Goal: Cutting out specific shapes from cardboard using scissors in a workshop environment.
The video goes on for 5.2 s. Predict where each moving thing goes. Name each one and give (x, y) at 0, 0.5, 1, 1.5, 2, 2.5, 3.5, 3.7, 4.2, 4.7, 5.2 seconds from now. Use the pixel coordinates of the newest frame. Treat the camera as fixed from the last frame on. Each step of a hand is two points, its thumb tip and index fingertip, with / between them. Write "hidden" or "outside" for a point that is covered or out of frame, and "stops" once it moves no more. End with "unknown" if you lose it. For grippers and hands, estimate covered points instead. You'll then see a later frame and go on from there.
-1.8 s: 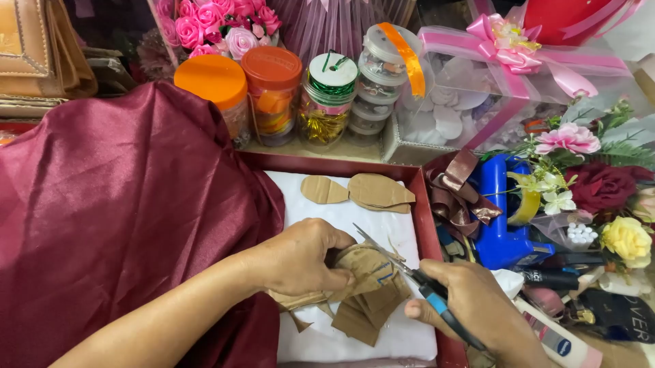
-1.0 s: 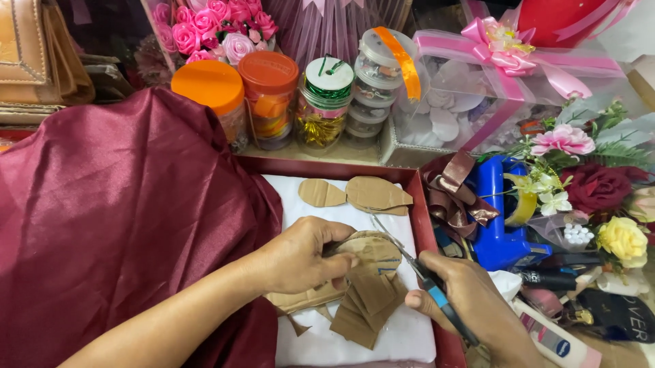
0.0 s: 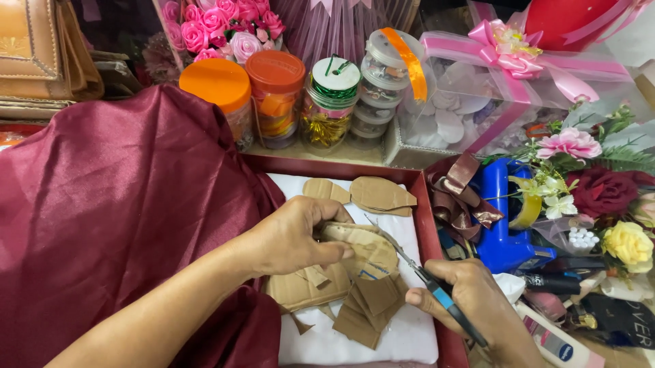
scissors with blue and black handles: (422, 274) (418, 274) (408, 276) (403, 281) (401, 287) (438, 290) (466, 269) (465, 270) (469, 273) (471, 272) (479, 265)
small cardboard oval with blue print: (364, 251) (361, 258) (356, 258) (365, 271) (364, 279) (345, 282) (326, 185) (326, 183) (331, 186) stops
rectangular cardboard piece: (307, 286) (307, 286) (307, 286) (307, 286) (307, 286) (307, 286) (307, 286) (307, 286) (318, 291) (334, 284) (420, 255)
left hand: (349, 254)/(346, 245) (350, 256)/(346, 254) (353, 261)/(356, 257) (355, 273)/(361, 267) (359, 281)/(362, 276) (336, 280)/(345, 273) (308, 201)/(323, 204) (343, 217)/(326, 185) (336, 285)/(331, 245) (350, 259)/(348, 241) (352, 222)/(377, 215)
right hand: (406, 293)/(450, 296) (400, 295)/(441, 293) (393, 298)/(431, 295) (390, 311)/(426, 300) (390, 318)/(427, 303) (421, 327)/(454, 317) (447, 292)/(464, 299) (446, 289)/(462, 297) (447, 296)/(465, 304) (456, 294)/(459, 292) (456, 286)/(473, 295)

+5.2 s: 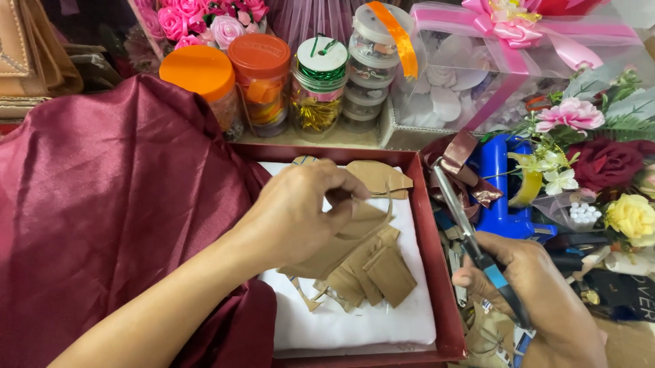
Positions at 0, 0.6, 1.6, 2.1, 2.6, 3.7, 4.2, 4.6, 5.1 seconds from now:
scissors with blue and black handles: (475, 245) (494, 227) (568, 208) (588, 210) (553, 210) (465, 234) (472, 239) (473, 241) (473, 231)
large teardrop cardboard template: (379, 178) (379, 178) (385, 178) (383, 183) (410, 228) (380, 217) (403, 250) (403, 255) (392, 237)
rectangular cardboard piece: (338, 240) hidden (483, 215) (504, 217) (476, 205) (358, 209) (387, 246) (396, 250) (381, 238)
left hand: (340, 207)/(365, 200) (361, 199)/(372, 199) (374, 208)/(373, 173) (361, 179)/(380, 173) (374, 223)/(401, 214) (360, 209)/(360, 205) (385, 243)/(371, 251) (383, 243)/(366, 254) (371, 227)/(376, 228)
right hand: (451, 267)/(469, 276) (452, 240)/(447, 246) (524, 227)/(484, 211) (548, 224)/(502, 206) (508, 219)/(515, 203) (423, 237)/(425, 254) (420, 243)/(436, 260) (421, 243)/(441, 267) (432, 243)/(433, 235)

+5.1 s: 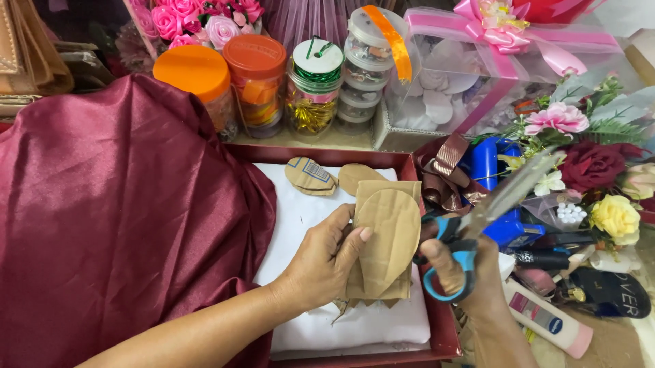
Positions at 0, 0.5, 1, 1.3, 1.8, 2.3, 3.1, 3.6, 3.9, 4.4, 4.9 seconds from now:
scissors with blue and black handles: (466, 231) (460, 231) (458, 235) (456, 239) (526, 212) (530, 213) (479, 229) (487, 223) (467, 228) (457, 241) (433, 250)
large teardrop cardboard template: (388, 237) (392, 247) (392, 245) (395, 248) (454, 237) (457, 245) (407, 247) (375, 221) (376, 220) (396, 246) (392, 249)
rectangular cardboard piece: (385, 237) (391, 247) (389, 245) (379, 243) (362, 203) (404, 262) (388, 236) (368, 216) (369, 215) (396, 239) (392, 243)
left hand: (367, 228)/(371, 228) (373, 238)/(375, 245) (372, 240)/(360, 250) (376, 241)/(360, 244) (347, 208)/(349, 200) (369, 303)/(405, 258) (374, 235)/(395, 267) (368, 231)/(369, 234) (365, 231)/(376, 227) (380, 258)/(385, 262) (380, 262)/(390, 263)
right hand: (427, 243)/(427, 235) (414, 241)/(438, 262) (413, 244)/(427, 268) (410, 249)/(431, 278) (482, 229)/(454, 201) (486, 234)/(456, 206) (426, 239)/(420, 224) (441, 222)/(438, 228) (420, 233)/(420, 236) (420, 238)/(432, 248) (408, 235)/(439, 250)

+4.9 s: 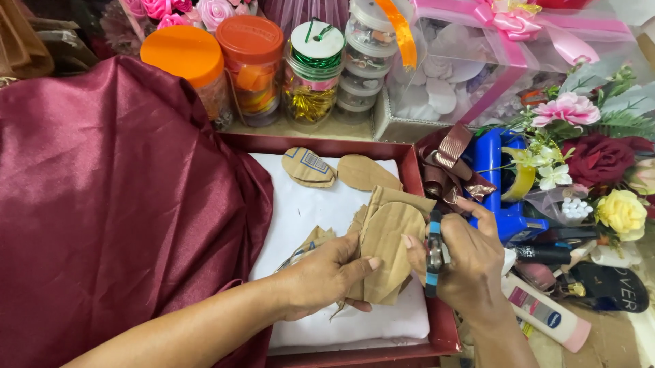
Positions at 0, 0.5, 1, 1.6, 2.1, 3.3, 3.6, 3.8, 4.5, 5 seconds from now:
scissors with blue and black handles: (435, 248) (439, 252) (453, 233) (465, 243) (451, 219) (427, 331) (424, 325) (408, 320) (470, 218) (455, 210)
large teardrop cardboard template: (392, 246) (391, 244) (389, 239) (395, 242) (373, 219) (398, 270) (395, 263) (390, 252) (387, 225) (384, 225)
rectangular cardboard piece: (392, 240) (391, 237) (389, 234) (395, 236) (374, 212) (406, 266) (400, 259) (398, 248) (389, 217) (386, 218)
left hand: (380, 260)/(390, 261) (378, 255)/(387, 254) (379, 252)/(396, 232) (381, 254)/(388, 252) (363, 231)/(374, 221) (373, 284)/(391, 282) (372, 274)/(395, 271) (369, 265)/(390, 259) (369, 238)/(369, 239) (372, 245)/(387, 228)
right hand: (409, 233)/(441, 249) (404, 236)/(440, 247) (415, 241)/(437, 262) (414, 245)/(414, 222) (414, 231)/(409, 247) (402, 323)/(374, 265) (399, 319)/(377, 265) (393, 317)/(383, 264) (417, 236)/(429, 213) (397, 241)/(413, 217)

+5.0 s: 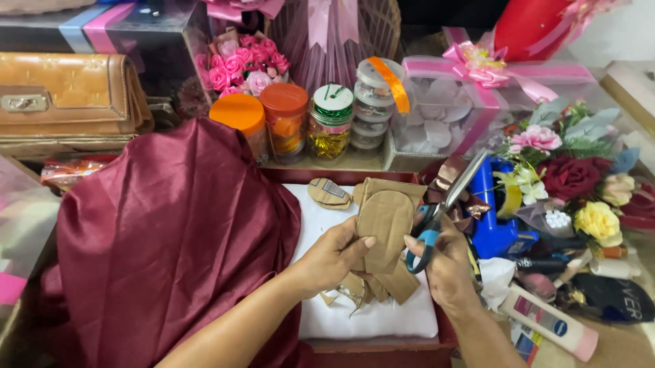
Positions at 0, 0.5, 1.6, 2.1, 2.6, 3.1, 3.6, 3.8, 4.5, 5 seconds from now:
scissors with blue and black handles: (438, 215) (428, 180) (414, 231) (399, 262) (384, 251) (396, 255) (397, 254) (402, 258) (405, 256) (408, 254)
large teardrop cardboard template: (385, 228) (376, 201) (330, 183) (322, 177) (337, 191) (340, 195) (348, 201) (348, 203) (363, 217) (369, 224)
rectangular cardboard piece: (386, 223) (377, 196) (327, 178) (320, 172) (335, 186) (340, 190) (347, 197) (347, 199) (358, 210) (365, 219)
left hand: (375, 241)/(387, 230) (373, 213)/(380, 204) (334, 189)/(342, 175) (323, 180)/(331, 173) (338, 194)/(343, 183) (343, 199)/(349, 188) (350, 204)/(355, 195) (350, 205)/(358, 199) (364, 221)/(372, 215) (369, 229)/(377, 223)
right hand: (395, 241)/(408, 223) (384, 204)/(402, 186) (398, 250)/(400, 241) (396, 253)/(379, 268) (373, 277)/(374, 275) (379, 280)/(392, 287) (379, 274)/(387, 284) (381, 277)/(401, 297) (392, 270)/(393, 290) (391, 267)/(378, 262)

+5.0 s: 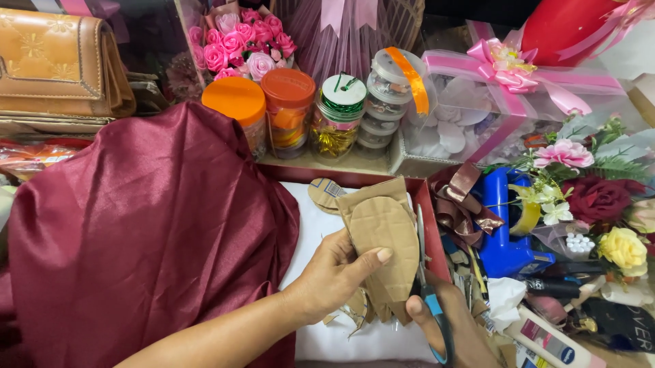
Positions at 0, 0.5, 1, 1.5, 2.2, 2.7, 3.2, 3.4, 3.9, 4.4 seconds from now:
scissors with blue and black handles: (425, 278) (430, 275) (435, 276) (436, 276) (435, 277) (437, 285) (433, 280) (445, 291) (501, 252) (432, 220)
large teardrop cardboard template: (386, 243) (392, 256) (393, 259) (390, 266) (386, 270) (376, 279) (373, 277) (371, 270) (365, 277) (367, 270)
rectangular cardboard piece: (381, 236) (389, 249) (390, 252) (390, 259) (385, 264) (375, 272) (374, 270) (372, 265) stops
left hand: (386, 250)/(394, 241) (395, 263)/(398, 259) (389, 268)/(398, 260) (387, 273)/(395, 266) (378, 277)/(378, 274) (367, 287)/(357, 283) (366, 284)/(360, 284) (362, 278)/(354, 278) (358, 286)/(365, 281) (357, 274)/(371, 268)
right hand: (408, 295)/(388, 280) (418, 295)/(408, 291) (422, 297)/(438, 308) (423, 299)/(439, 306) (423, 299)/(434, 302) (422, 302)/(442, 308) (412, 298)/(450, 308) (425, 313)/(434, 274) (465, 285)/(454, 253) (396, 252)/(395, 227)

